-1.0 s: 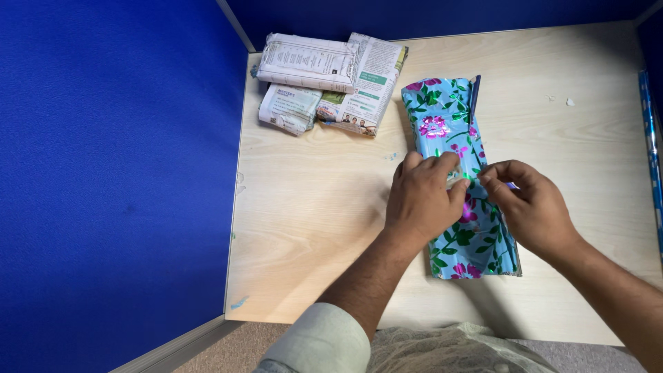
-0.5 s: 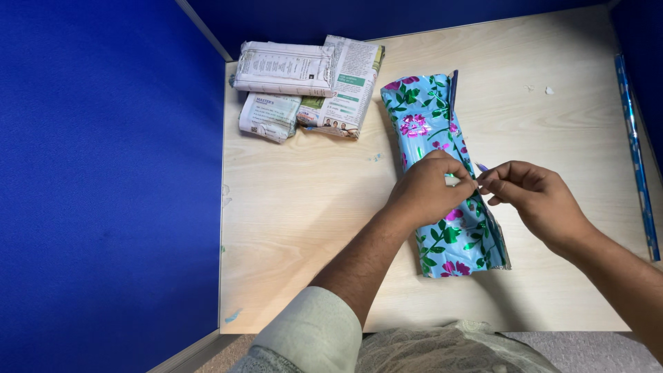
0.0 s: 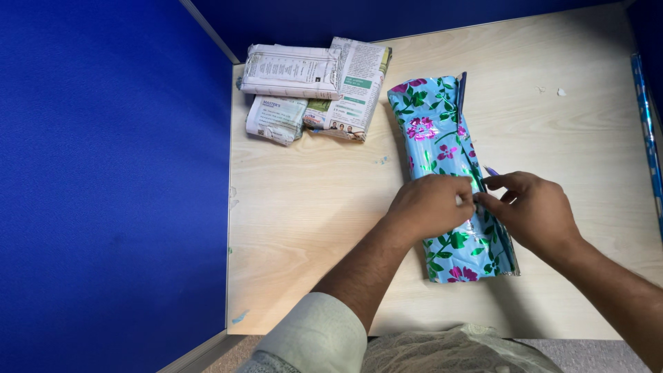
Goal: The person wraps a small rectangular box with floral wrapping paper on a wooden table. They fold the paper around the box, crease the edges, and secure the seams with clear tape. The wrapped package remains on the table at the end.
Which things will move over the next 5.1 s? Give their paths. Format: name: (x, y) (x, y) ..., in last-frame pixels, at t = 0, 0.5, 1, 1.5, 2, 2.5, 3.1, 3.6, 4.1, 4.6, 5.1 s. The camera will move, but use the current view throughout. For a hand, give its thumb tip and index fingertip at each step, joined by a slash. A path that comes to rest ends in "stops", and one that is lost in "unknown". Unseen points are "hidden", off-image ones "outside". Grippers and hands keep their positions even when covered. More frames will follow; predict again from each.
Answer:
box wrapped in blue floral paper: (452, 179) (455, 179) (442, 183) (443, 182) (440, 184) (440, 186) (435, 184) (431, 183) (432, 184) (445, 181) (454, 177)
roll of clear tape: (461, 199) hidden hidden hidden hidden hidden hidden (453, 205) (446, 204) (460, 202) (471, 205)
left hand: (469, 208)/(465, 207) (471, 214)/(466, 214) (482, 196)/(476, 196) (483, 195)/(476, 198) (477, 191)/(469, 195) (472, 205)/(464, 204) (472, 209)/(463, 209) (453, 216)/(452, 199) (450, 214)/(439, 205) (465, 221)/(452, 204) (469, 227)/(461, 204)
right hand: (480, 197)/(493, 183) (485, 201)/(487, 192) (470, 226)/(473, 208) (478, 232)/(475, 211) (479, 235)/(471, 215) (474, 231)/(470, 217) (483, 205)/(468, 212) (484, 203)/(471, 211) (483, 201)/(471, 209) (492, 197)/(480, 203) (489, 200)/(485, 205)

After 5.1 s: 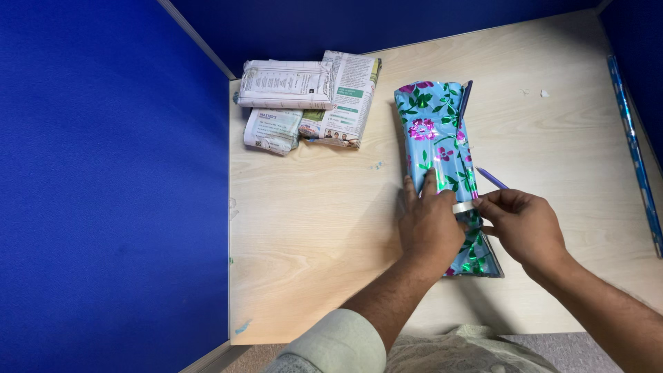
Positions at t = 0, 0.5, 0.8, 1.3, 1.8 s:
left hand: (462, 229)/(453, 206) (454, 229)/(451, 204) (459, 230)/(463, 190) (453, 234)/(474, 193) (458, 223)/(469, 196)
right hand: (480, 201)/(476, 207) (485, 202)/(478, 206) (485, 201)/(479, 207) (480, 217)/(478, 215) (496, 204)/(488, 209)

